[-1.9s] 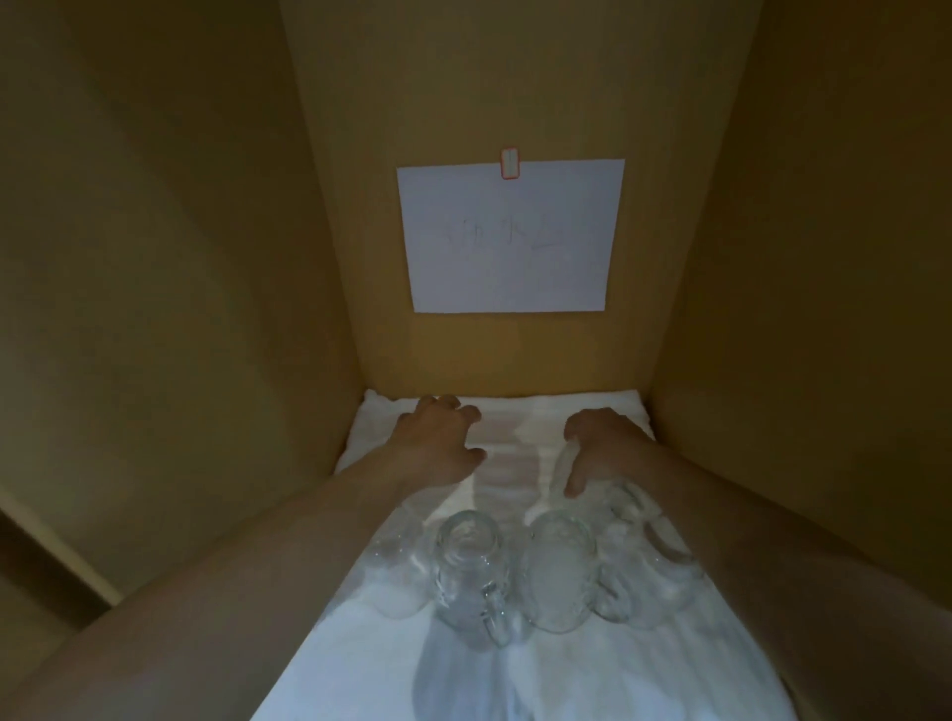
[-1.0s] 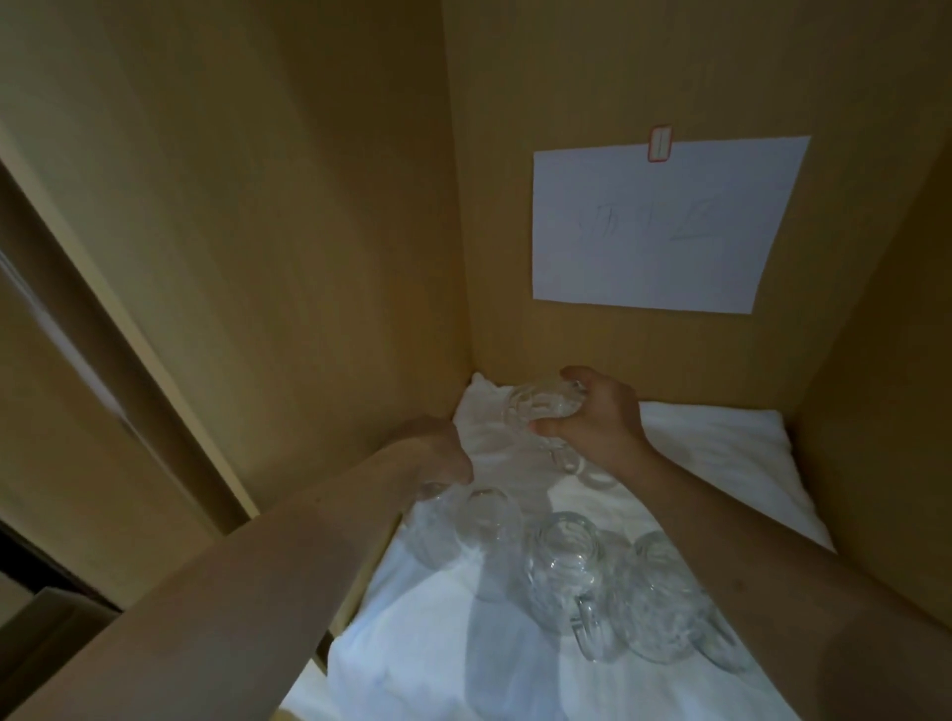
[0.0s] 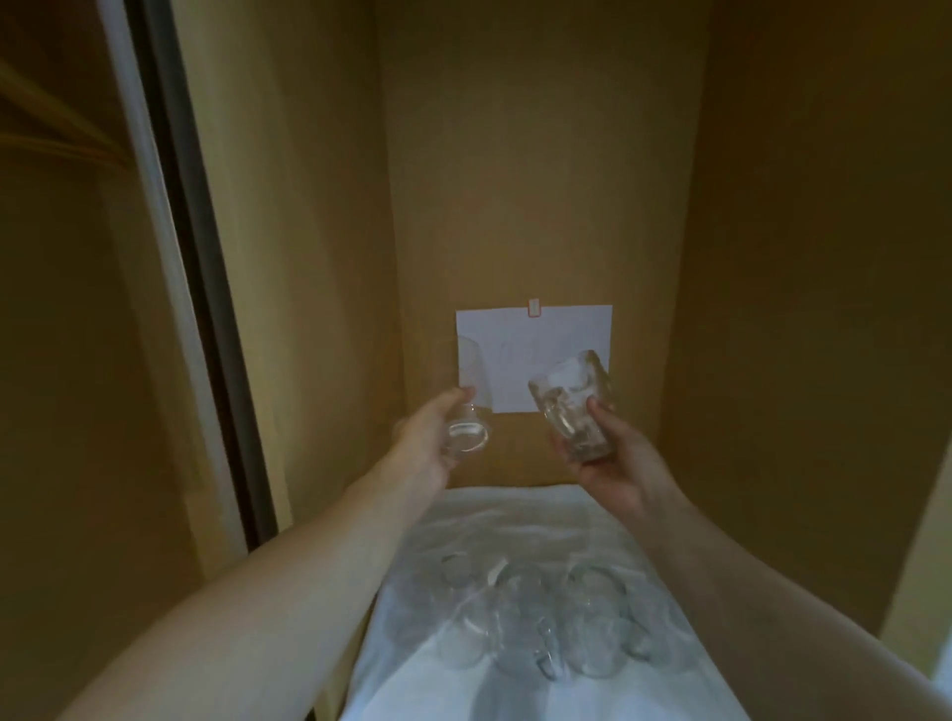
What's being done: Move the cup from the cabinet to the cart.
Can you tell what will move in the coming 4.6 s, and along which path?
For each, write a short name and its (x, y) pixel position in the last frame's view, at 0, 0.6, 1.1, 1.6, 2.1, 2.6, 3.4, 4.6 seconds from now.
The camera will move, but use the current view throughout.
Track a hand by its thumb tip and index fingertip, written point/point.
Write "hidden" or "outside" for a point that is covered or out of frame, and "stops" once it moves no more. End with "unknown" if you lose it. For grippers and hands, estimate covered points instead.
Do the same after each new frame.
tall clear glass tumbler: (466, 398) (530, 472) outside hidden hidden hidden hidden hidden
dimpled glass mug with handle: (574, 406) (693, 504) outside hidden hidden hidden hidden hidden
left hand: (481, 396)/(468, 398) (573, 444)/(570, 455) outside/(910, 530) unknown
right hand: (582, 406)/(573, 397) (752, 507)/(699, 485) outside unknown

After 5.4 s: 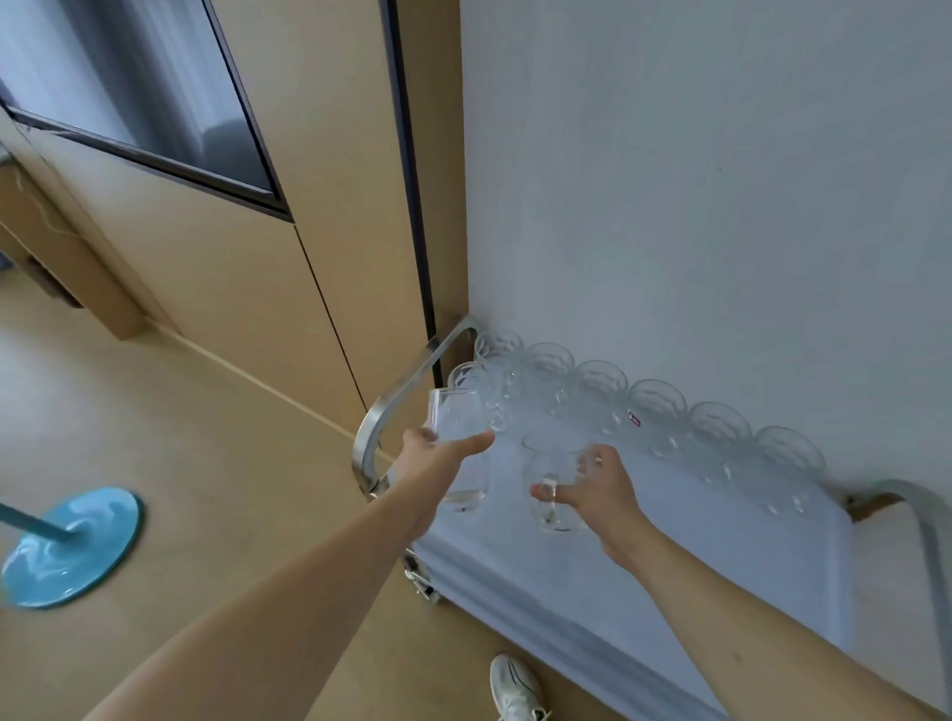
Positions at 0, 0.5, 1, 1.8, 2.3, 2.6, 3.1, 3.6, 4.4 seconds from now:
tall clear glass tumbler: (458, 449) (475, 418) (480, 412) (491, 414) (460, 406) (434, 435) (436, 525) outside (566, 694)
dimpled glass mug with handle: (556, 480) (551, 438) (540, 431) (542, 420) stops
left hand: (489, 426)/(439, 434) (501, 438)/(450, 424) (502, 442)/(461, 419) (507, 457)/(475, 421) (492, 463)/(467, 421) (481, 493)/(457, 447) (479, 572)/(454, 518) outside/(497, 675) (574, 712)/(555, 648)
right hand: (530, 494)/(571, 456) (537, 467)/(558, 417) (536, 462)/(556, 416) (573, 439)/(568, 396) (550, 478)/(587, 438) (522, 520)/(575, 475) (514, 615)/(566, 555) outside/(606, 705) outside/(628, 667)

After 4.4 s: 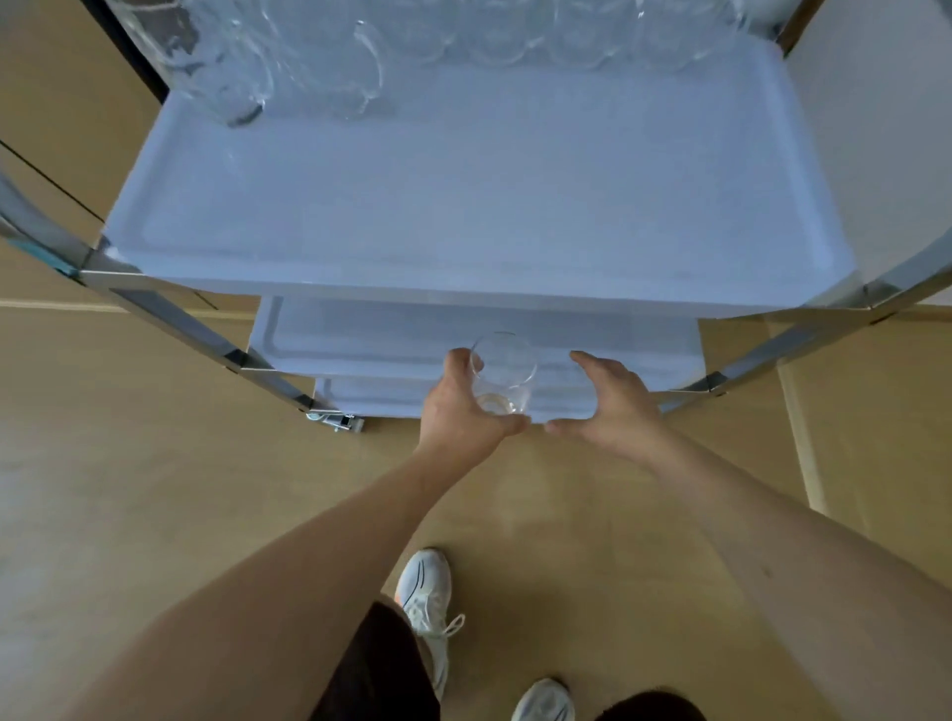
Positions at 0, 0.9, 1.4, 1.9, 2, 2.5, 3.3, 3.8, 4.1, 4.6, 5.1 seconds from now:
tall clear glass tumbler: (503, 376) (551, 397) (612, 382) (638, 315) (636, 301) (631, 246) (627, 255) (627, 255) hidden hidden hidden
left hand: (528, 416)/(481, 365) (559, 344)/(522, 297) (597, 345)/(561, 283) (588, 328)/(580, 301) (586, 328)/(578, 300) (587, 330)/(581, 300) (586, 329)/(580, 298) (588, 327)/(580, 296) (589, 360)/(580, 321) (694, 470)/(677, 394) unknown
right hand: (542, 424)/(573, 351) (537, 370)/(571, 307) (583, 344)/(629, 302) (614, 281)/(663, 257) (617, 264)/(663, 244) (625, 205)/(660, 196) (625, 226)/(671, 209) (619, 299)/(648, 283) (613, 361)/(631, 347) (743, 446)/(751, 413) unknown

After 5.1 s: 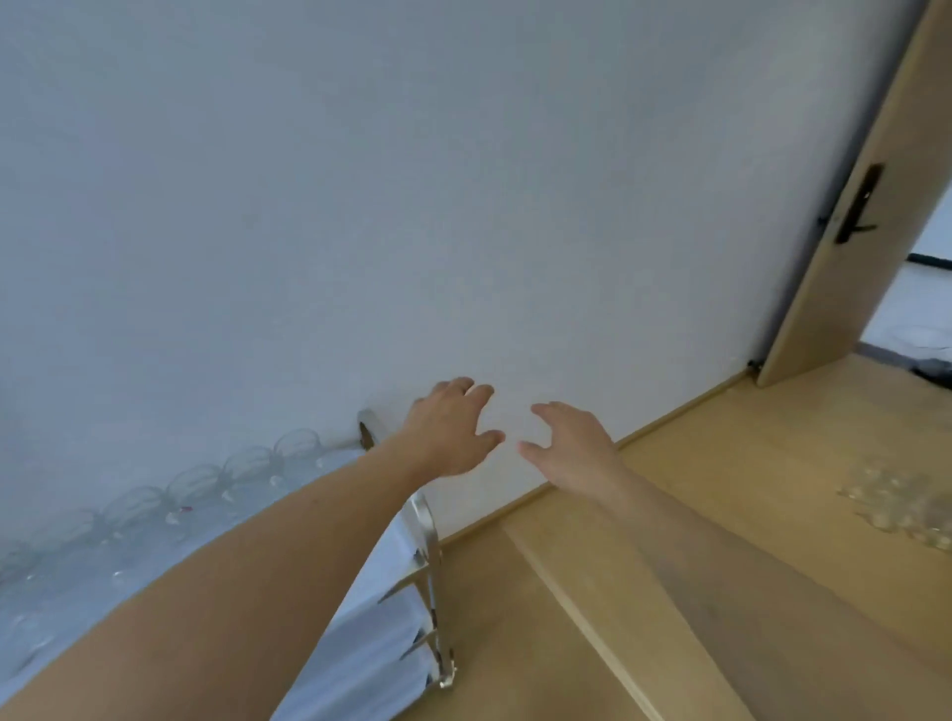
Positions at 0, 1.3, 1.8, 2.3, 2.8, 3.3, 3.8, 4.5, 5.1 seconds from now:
left hand: (501, 427)/(486, 382) (887, 355)/(910, 321) outside outside outside outside outside outside outside
right hand: (520, 436)/(537, 400) (909, 369)/outside outside outside outside outside outside outside outside

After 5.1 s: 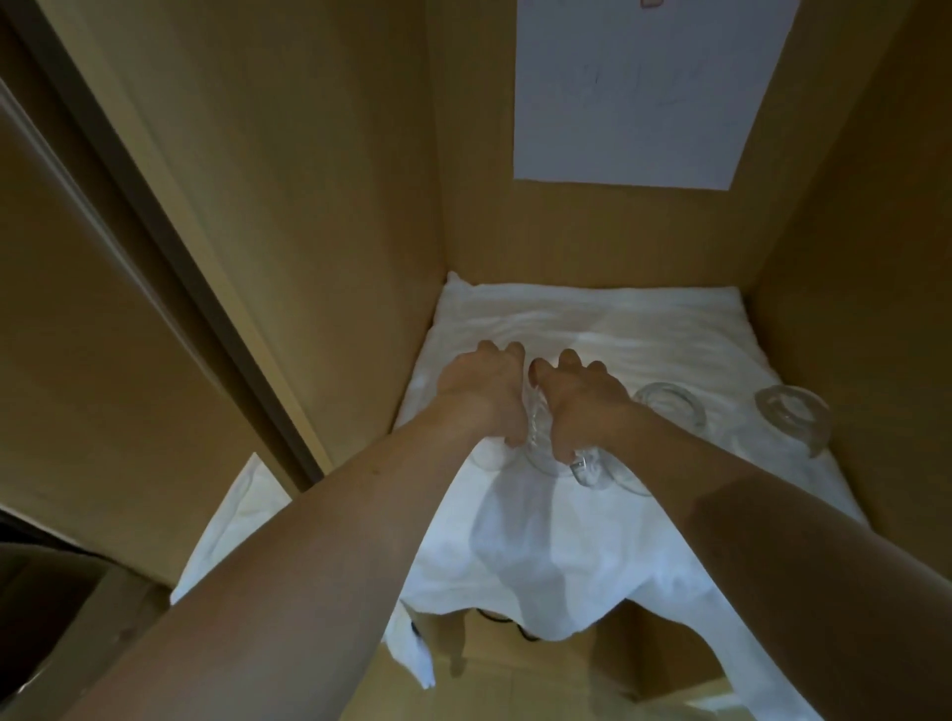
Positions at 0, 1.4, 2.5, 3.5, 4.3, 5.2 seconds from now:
tall clear glass tumbler: (494, 434) (700, 140) hidden hidden hidden hidden
dimpled glass mug with handle: (559, 431) outside hidden hidden hidden hidden
left hand: (512, 439)/(509, 371) (753, 59)/(593, 132) unknown

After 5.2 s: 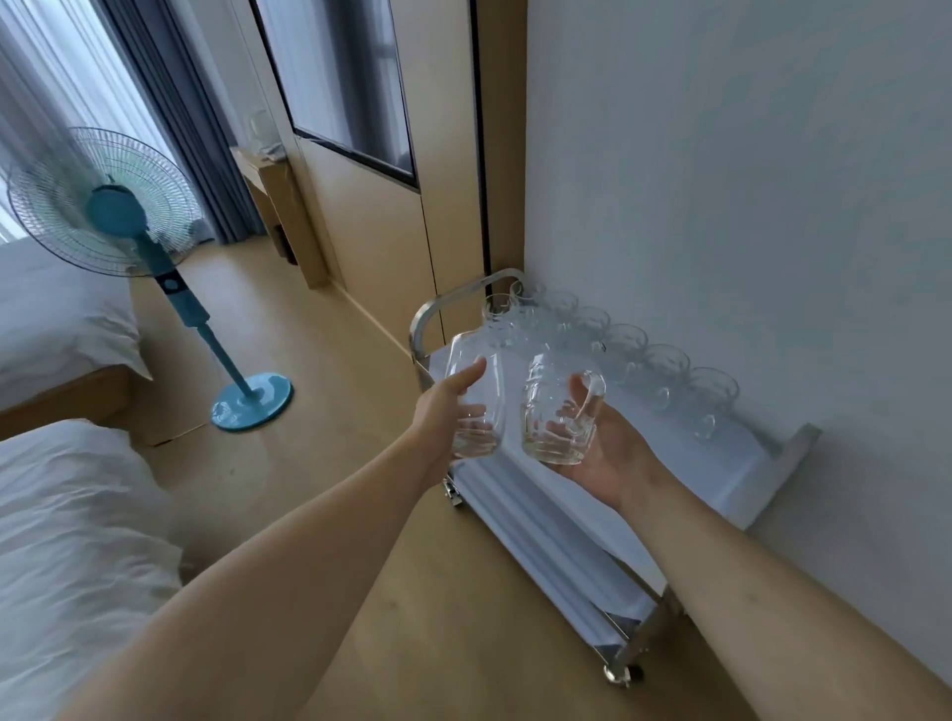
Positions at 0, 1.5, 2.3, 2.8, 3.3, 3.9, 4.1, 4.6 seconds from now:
tall clear glass tumbler: (474, 394) (508, 322) (523, 356) (528, 357) (524, 353) (525, 349) (525, 348) (502, 331)
dimpled glass mug with handle: hidden (548, 349) (563, 362) (577, 376) (574, 359) (569, 348) stops
left hand: (493, 361)/(476, 392) (522, 302)/(508, 323) (538, 349)/(518, 347) (546, 354)/(525, 349) (542, 351)/(522, 342) (544, 349)/(526, 338) (543, 349)/(525, 338) (514, 331)/(506, 317)

